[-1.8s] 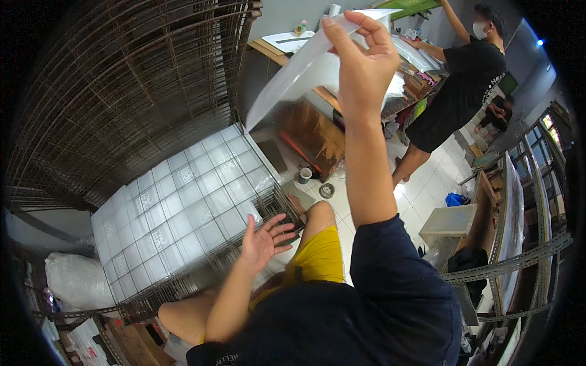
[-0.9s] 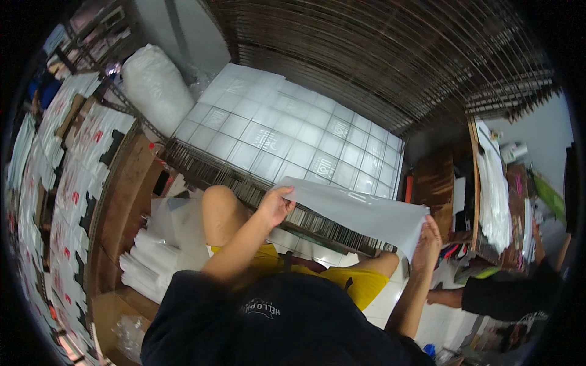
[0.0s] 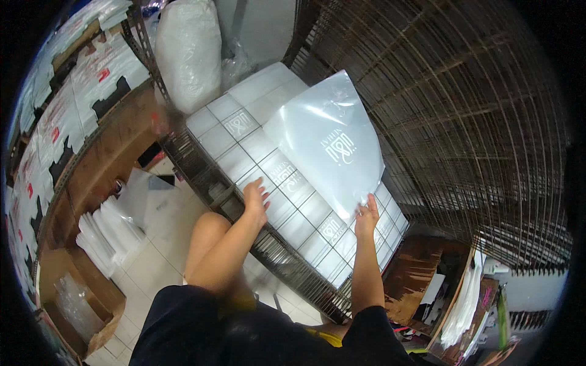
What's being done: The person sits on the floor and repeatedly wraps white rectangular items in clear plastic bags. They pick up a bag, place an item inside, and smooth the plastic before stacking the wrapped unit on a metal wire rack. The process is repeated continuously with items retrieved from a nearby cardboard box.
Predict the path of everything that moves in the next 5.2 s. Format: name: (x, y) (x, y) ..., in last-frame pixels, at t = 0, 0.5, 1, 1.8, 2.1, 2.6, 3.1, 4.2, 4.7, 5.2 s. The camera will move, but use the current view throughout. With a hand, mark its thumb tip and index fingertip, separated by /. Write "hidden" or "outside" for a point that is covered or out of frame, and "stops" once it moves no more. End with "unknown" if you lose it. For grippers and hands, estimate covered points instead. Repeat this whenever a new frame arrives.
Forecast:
translucent plastic bag with white logo: (331, 142) (323, 154) (322, 148) (323, 149) (320, 142) stops
translucent plastic bag with white logo: hidden hidden hidden hidden hidden hidden hidden (482, 319) (464, 315) (483, 334)
left hand: (262, 175)/(258, 178) (296, 169)/(291, 168) (298, 171)/(295, 170) (297, 168)/(294, 167) (294, 176)/(290, 174) (304, 268)/(305, 258) (266, 279)/(264, 265) (262, 279)/(260, 264) (275, 282)/(274, 270) (361, 335)/(352, 339)
right hand: (360, 207)/(370, 194) (349, 193)/(358, 183) (348, 189)/(356, 178) (342, 206)/(350, 198) (354, 264)/(361, 256) (419, 328)/(431, 329) (414, 326)/(423, 328) (466, 341)/(460, 333) (471, 340)/(471, 340) (514, 333)/(523, 325)

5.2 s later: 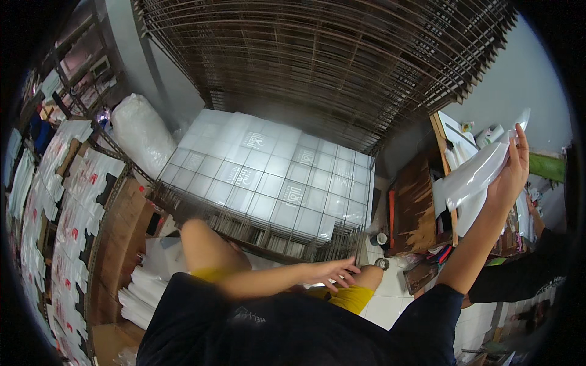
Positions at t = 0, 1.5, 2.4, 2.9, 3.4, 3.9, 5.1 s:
translucent plastic bag with white logo: (478, 174) (318, 172) (313, 163) (309, 161) (309, 160) (307, 155) (307, 155)
left hand: (350, 258)/(357, 273) (258, 170)/(260, 155) (232, 230)/(221, 223) (230, 232)/(220, 226) (230, 233)/(221, 226) (230, 228)/(222, 221) (234, 234)/(224, 228)
right hand: (512, 139)/(518, 125) (377, 185)/(376, 170) (345, 187)/(349, 178) (343, 185)/(346, 175) (344, 184)/(346, 174) (341, 199)/(338, 190) (485, 182)/(487, 181)

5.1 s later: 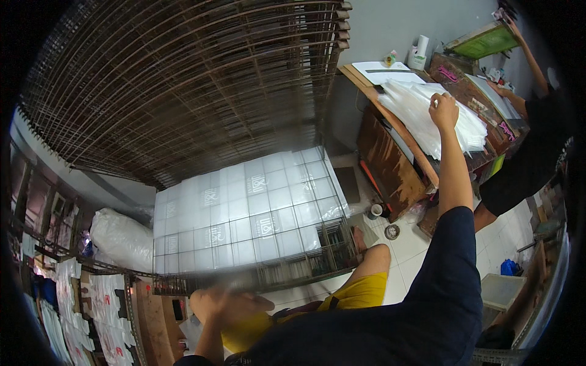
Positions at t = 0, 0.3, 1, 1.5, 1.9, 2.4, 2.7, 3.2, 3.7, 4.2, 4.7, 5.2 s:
translucent plastic bag with white logo: (430, 110) (436, 94) (244, 268) (263, 239) (184, 217) (166, 241) (180, 252) (183, 250) (184, 248) (182, 249) (174, 247) (174, 247)
left hand: (227, 292)/(218, 291) (242, 278)/(235, 273) (275, 187)/(295, 194) (220, 236)/(231, 233) (146, 229)/(144, 227) (137, 273)/(133, 277) (169, 292)/(158, 298) (204, 301)/(196, 296) (205, 303)/(197, 297) (204, 303)/(196, 297) (203, 305)/(194, 299) (198, 300)/(193, 295)
right hand: (435, 102)/(436, 99) (462, 75)/(464, 69) (461, 168)/(459, 146) (239, 212)/(235, 199) (179, 189)/(178, 186) (198, 258)/(193, 242) (206, 261)/(202, 248) (212, 259)/(209, 247) (210, 254)/(207, 244) (208, 255)/(208, 246) (257, 221)/(258, 211) (426, 133)/(432, 118)

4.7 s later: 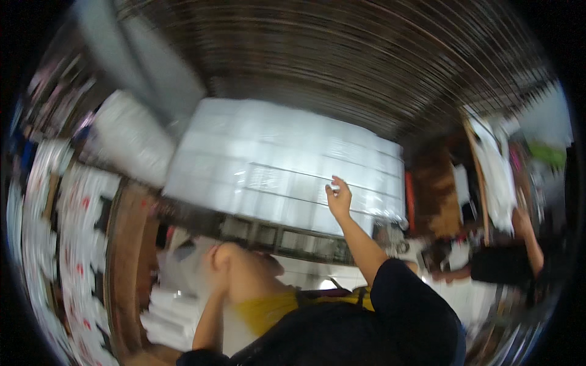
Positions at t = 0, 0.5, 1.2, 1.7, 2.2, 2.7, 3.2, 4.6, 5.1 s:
translucent plastic bag with white logo: hidden (507, 185) (525, 187) (464, 258) (418, 244) (298, 170) (267, 187) (264, 180) (263, 180)
left hand: (228, 259)/(217, 247) (225, 251)/(216, 242) (330, 246)/(312, 218) (382, 189)/(374, 201) (339, 213)/(340, 211) (215, 167)/(202, 152) (240, 256)/(219, 243) (237, 244)/(228, 239) (236, 244)/(227, 240)
right hand: (328, 187)/(334, 177) (496, 199)/(505, 193) (540, 209)/(543, 203) (526, 256)/(529, 245) (485, 217)/(477, 209) (370, 185)/(368, 168) (315, 206)/(314, 193) (311, 202)/(312, 190) (313, 208)/(314, 199)

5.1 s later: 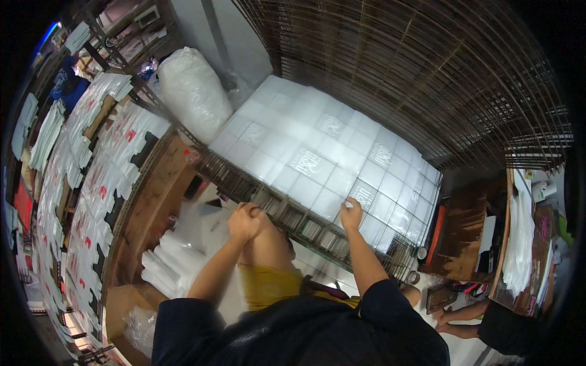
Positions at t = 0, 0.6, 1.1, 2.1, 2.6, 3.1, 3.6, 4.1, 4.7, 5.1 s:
left hand: (262, 212)/(254, 206) (258, 213)/(251, 206) (254, 212)/(247, 204) (255, 213)/(250, 202) (280, 221)/(279, 208) (324, 262)/(321, 253) (318, 271)/(313, 264) (308, 255)/(301, 253) (313, 272)/(317, 264) (314, 265)/(309, 260)
right hand: (344, 205)/(349, 197) (397, 269)/(414, 262) (387, 265)/(405, 260) (380, 269)/(400, 260) (378, 273)/(397, 259) (373, 273)/(398, 257) (375, 274)/(398, 257) (384, 267)/(396, 257) (477, 277)/(481, 279) (514, 283)/(524, 283)

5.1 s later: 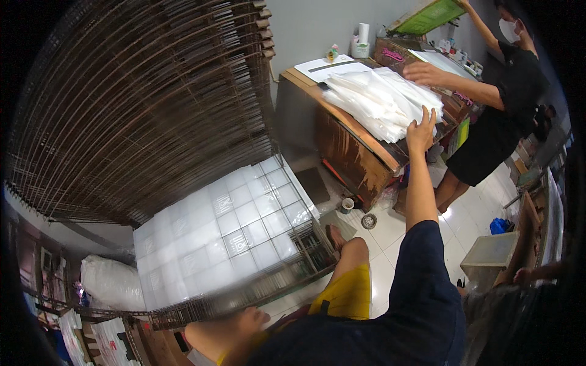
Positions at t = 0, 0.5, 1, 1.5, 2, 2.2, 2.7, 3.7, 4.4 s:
translucent plastic bag with white logo: (394, 93) (397, 98) (412, 83) (326, 225) (263, 268) (254, 274) (195, 271) (232, 250) (250, 243)
left hand: (264, 313)/(261, 313) (267, 318)/(262, 313) (292, 233)/(276, 206) (305, 208)/(296, 207) (246, 235)/(243, 237) (231, 242)/(230, 245) (235, 288)/(220, 271) (198, 277)/(197, 276) (221, 285)/(219, 284)
right hand: (414, 122)/(422, 108) (418, 113)/(419, 110) (444, 59)/(440, 49) (334, 150)/(329, 136) (257, 216)/(260, 201) (230, 234)/(230, 214) (175, 230)/(172, 223) (255, 181)/(248, 172) (300, 227)/(295, 220)

